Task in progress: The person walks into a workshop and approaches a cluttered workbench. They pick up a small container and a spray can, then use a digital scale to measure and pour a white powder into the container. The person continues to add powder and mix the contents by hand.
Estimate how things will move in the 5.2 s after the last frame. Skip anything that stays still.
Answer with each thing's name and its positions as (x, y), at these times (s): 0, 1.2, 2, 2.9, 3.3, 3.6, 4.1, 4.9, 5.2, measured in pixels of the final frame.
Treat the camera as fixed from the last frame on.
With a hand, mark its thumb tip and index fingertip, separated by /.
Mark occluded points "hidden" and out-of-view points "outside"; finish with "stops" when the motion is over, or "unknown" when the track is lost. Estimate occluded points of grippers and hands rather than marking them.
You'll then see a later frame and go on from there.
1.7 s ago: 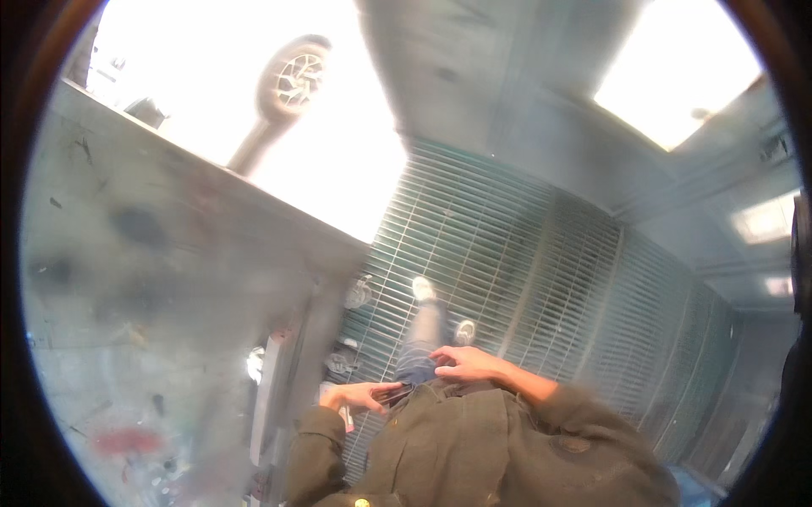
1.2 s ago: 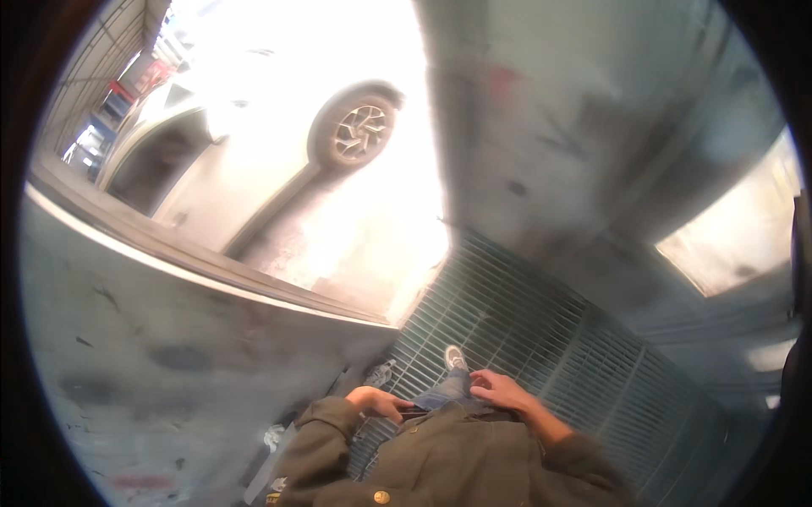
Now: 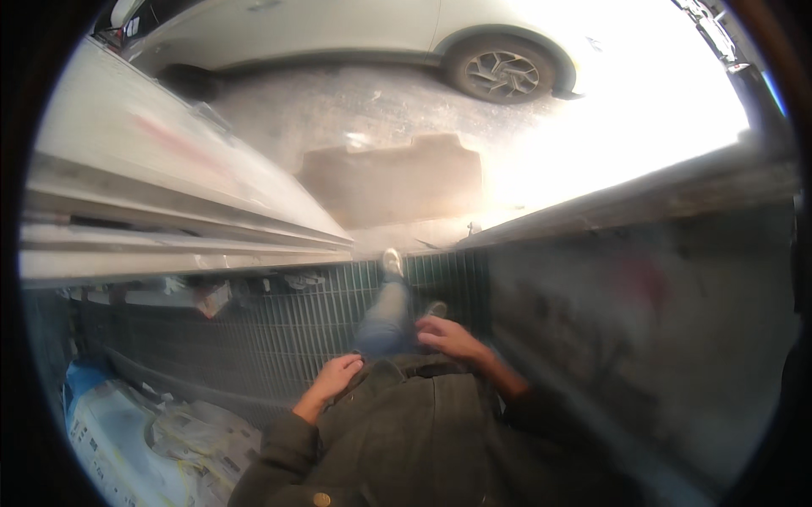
left hand: (360, 362)/(362, 361) (337, 216)/(332, 225) (332, 130)/(339, 140) (277, 113)/(277, 117) (226, 80)/(228, 85) (219, 54)/(220, 61) (208, 56)/(211, 59) (151, 91)/(152, 97) (138, 107)/(141, 110)
right hand: (421, 338)/(418, 326) (367, 195)/(378, 196) (374, 81)/(383, 84) (293, 51)/(300, 53) (241, 61)/(248, 62) (224, 59)/(227, 61) (205, 58)/(209, 59) (157, 92)/(159, 94) (145, 106)/(147, 107)

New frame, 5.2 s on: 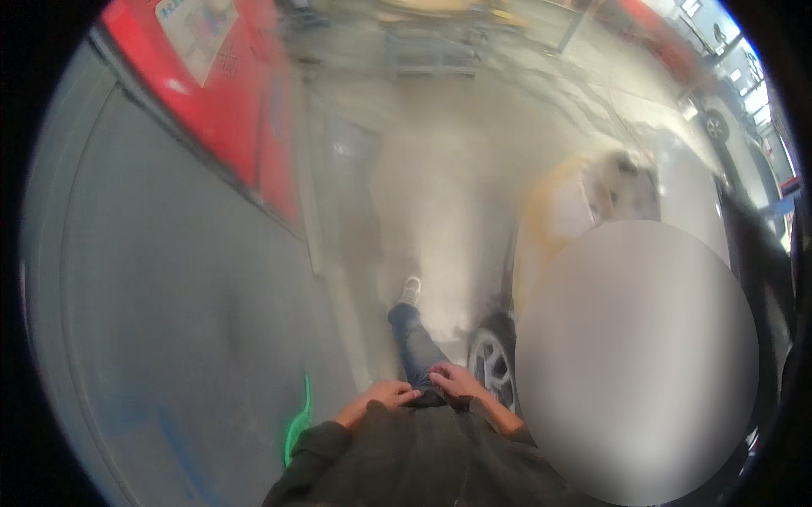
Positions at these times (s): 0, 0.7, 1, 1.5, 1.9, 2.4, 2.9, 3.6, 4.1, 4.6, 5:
left hand: (419, 392)/(408, 400) (395, 139)/(390, 155) (379, 84)/(371, 97) (363, 27)/(358, 36) (337, 12)/(331, 19) (332, 0)/(325, 6) outside outside outside outside outside
right hand: (430, 376)/(431, 370) (422, 151)/(424, 156) (422, 97)/(422, 103) (397, 27)/(397, 32) (361, 14)/(362, 18) (353, 5)/(354, 9) outside outside outside outside outside

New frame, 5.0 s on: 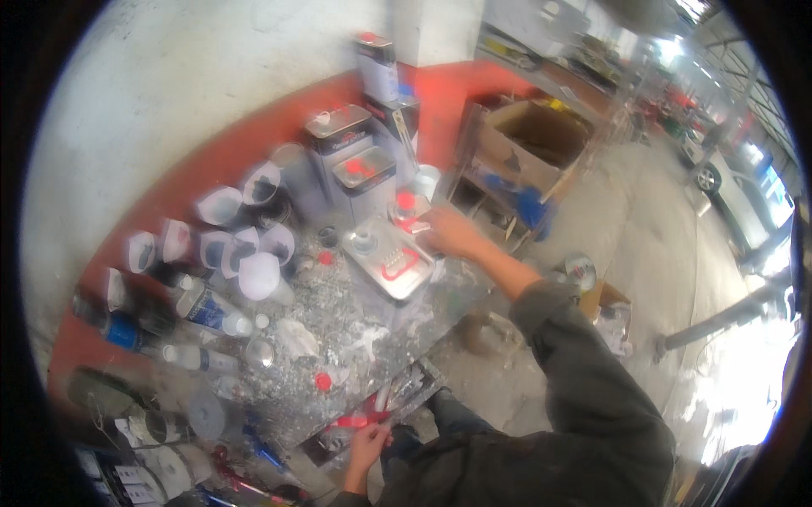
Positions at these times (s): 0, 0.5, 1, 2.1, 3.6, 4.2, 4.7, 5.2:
metal can with red cap: (412, 221) (420, 233) (453, 233) (484, 213) stops
uncapped metal can with red handle: (384, 264) (384, 264) (384, 264) (381, 264) (453, 254) (447, 249) (455, 255) (461, 258)
left hand: (386, 427)/(388, 432) (409, 415)/(414, 422) (408, 405)/(412, 411) (398, 404)/(397, 407) (389, 420)/(387, 422) (412, 405)/(406, 409) (400, 421)/(395, 424) (323, 450)/(323, 449)
right hand: (425, 235)/(424, 220) (416, 233)/(423, 232) (434, 218)/(450, 218) (388, 301)/(382, 237) (470, 262)/(476, 207) (469, 267)/(458, 227) (469, 268)/(474, 225) (461, 294)/(462, 272)

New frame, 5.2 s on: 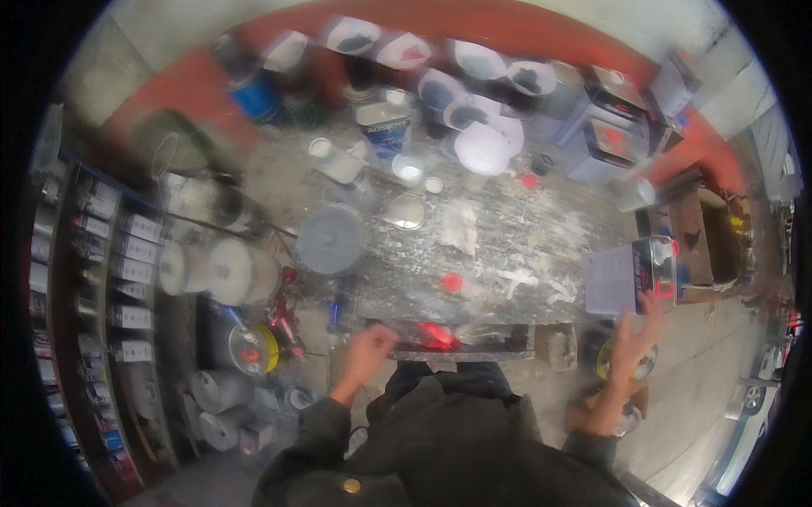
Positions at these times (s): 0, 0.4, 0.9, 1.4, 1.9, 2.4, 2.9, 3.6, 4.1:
blue spray gun with cup: (335, 279) (335, 279) (350, 283) (437, 249) (539, 257) (540, 350) (540, 323) (532, 291) (558, 292)
round grey cup lid: (331, 240) (331, 240) (337, 227) (521, 189) (603, 216) (566, 340) (559, 296) (499, 225) (489, 233)
left hand: (393, 339)/(392, 338) (352, 293)/(337, 287) (367, 308)/(355, 312) (451, 307)/(429, 282) (470, 316)/(464, 292) (501, 378)/(544, 348) (519, 326)/(534, 271) (474, 198)/(482, 206) (470, 220)/(466, 223)
right hand: (629, 310)/(645, 295) (527, 311)/(526, 301) (478, 321)/(473, 310) (436, 311)/(446, 293) (525, 290)/(523, 289) (516, 362)/(512, 334) (507, 348)/(514, 316) (523, 323)/(538, 294) (546, 320)/(559, 293)

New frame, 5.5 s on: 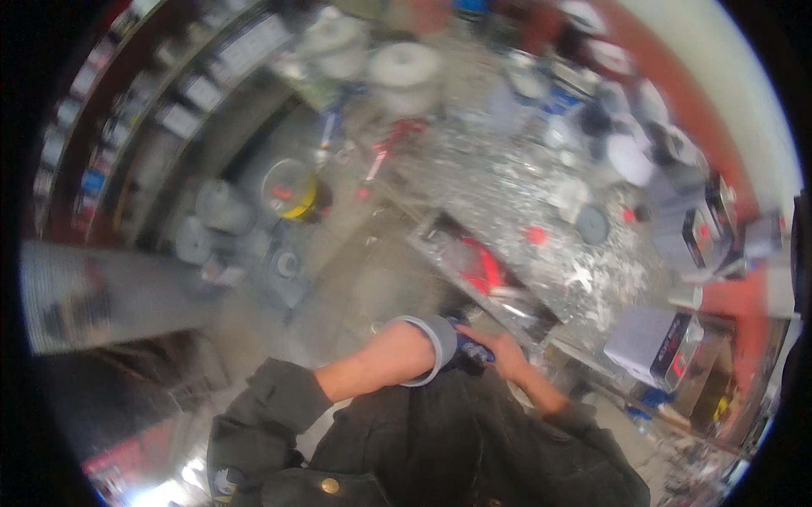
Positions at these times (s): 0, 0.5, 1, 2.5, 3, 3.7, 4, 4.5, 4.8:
blue spray gun with cup: (450, 346) (330, 341) (276, 314) (285, 228) (272, 231) (231, 235) (220, 237) (214, 237) (213, 237)
small metal spray gun air cap: hidden hidden (225, 343) (202, 372) (208, 372) (216, 372) (221, 374) stops
left hand: (427, 360)/(432, 350) (279, 368)/(280, 369) (222, 354)/(228, 352) (201, 381)/(208, 377) (208, 381)/(213, 376) (217, 381)/(223, 375) (221, 383)/(227, 378) stops
right hand: (472, 362)/(460, 327) (356, 340)/(330, 321) (295, 303)/(280, 294) (301, 224)/(297, 222) (288, 223)/(289, 215) (237, 242)/(247, 240) (224, 242)/(236, 241) (215, 239)/(229, 240) (214, 238)/(228, 239)

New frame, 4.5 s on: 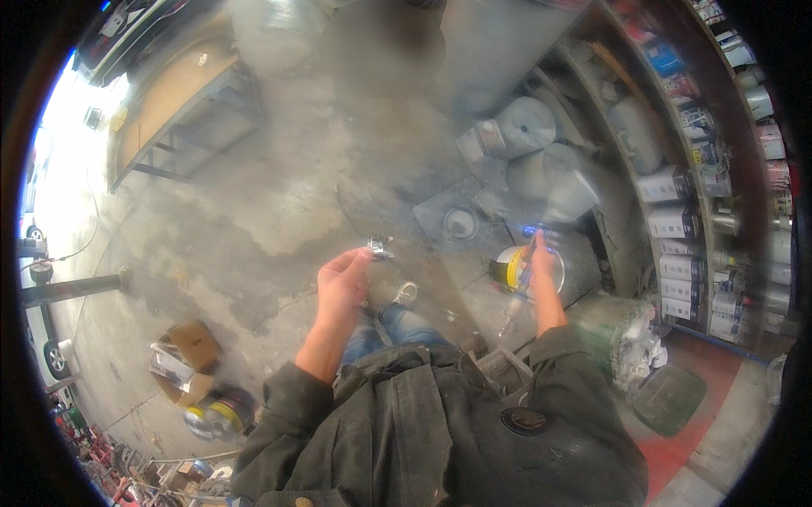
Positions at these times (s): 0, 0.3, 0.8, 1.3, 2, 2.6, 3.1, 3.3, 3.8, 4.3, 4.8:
blue spray gun with cup: (542, 227) (542, 225) (542, 224) (538, 231) (485, 241) (450, 257) (451, 255) (450, 259) (460, 259) (459, 266) (453, 265)
small metal spray gun air cap: (378, 247) (377, 244) (372, 239) (374, 238) (407, 265) (406, 281) (413, 276) (412, 278) (423, 281) (423, 288) (415, 288)
left hand: (366, 251)/(373, 252) (364, 249)/(371, 250) (362, 247)/(368, 247) (361, 247)/(367, 244) (399, 253)/(411, 258) (402, 271)/(407, 272) (404, 270)/(404, 255) (407, 286)/(411, 275) (418, 284)/(425, 274) (418, 283)/(431, 282) (418, 291)/(429, 280)
right hand: (540, 229)/(531, 244) (541, 227)/(531, 242) (540, 226)/(530, 240) (536, 233)/(524, 242) (492, 258)/(470, 264) (453, 283)/(440, 279) (456, 279)/(443, 280) (455, 282)/(445, 283) (465, 288)/(454, 284) (462, 292)/(455, 288) (459, 291)/(451, 288)

